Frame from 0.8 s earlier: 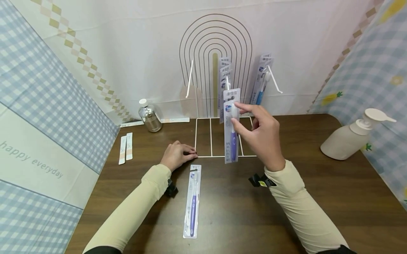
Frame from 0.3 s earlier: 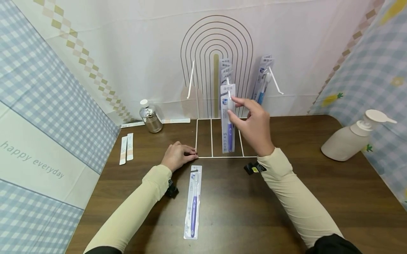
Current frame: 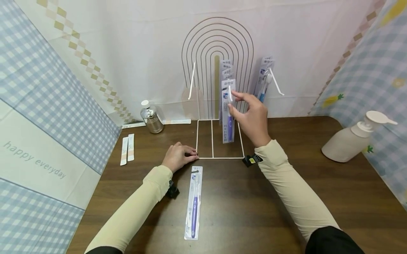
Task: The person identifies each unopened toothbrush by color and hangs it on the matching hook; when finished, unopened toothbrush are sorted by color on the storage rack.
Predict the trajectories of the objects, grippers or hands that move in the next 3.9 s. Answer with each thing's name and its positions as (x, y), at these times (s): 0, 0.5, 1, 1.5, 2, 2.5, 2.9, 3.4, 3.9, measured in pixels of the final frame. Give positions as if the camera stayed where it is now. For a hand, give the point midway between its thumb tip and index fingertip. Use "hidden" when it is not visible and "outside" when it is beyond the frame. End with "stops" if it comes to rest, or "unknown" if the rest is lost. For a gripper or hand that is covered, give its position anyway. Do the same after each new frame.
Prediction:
packaged purple toothbrush: (228, 112) (228, 108) (226, 104) (226, 104) (226, 104) (226, 104) (226, 104) (226, 104) hidden
packaged purple toothbrush: (194, 202) (194, 202) (194, 202) (194, 202) (194, 202) (195, 202) (210, 179) (230, 146) (234, 128)
right hand: (232, 98) (231, 96) (234, 115) (206, 157) (198, 177) (200, 177) (212, 159) (232, 133) (239, 113)

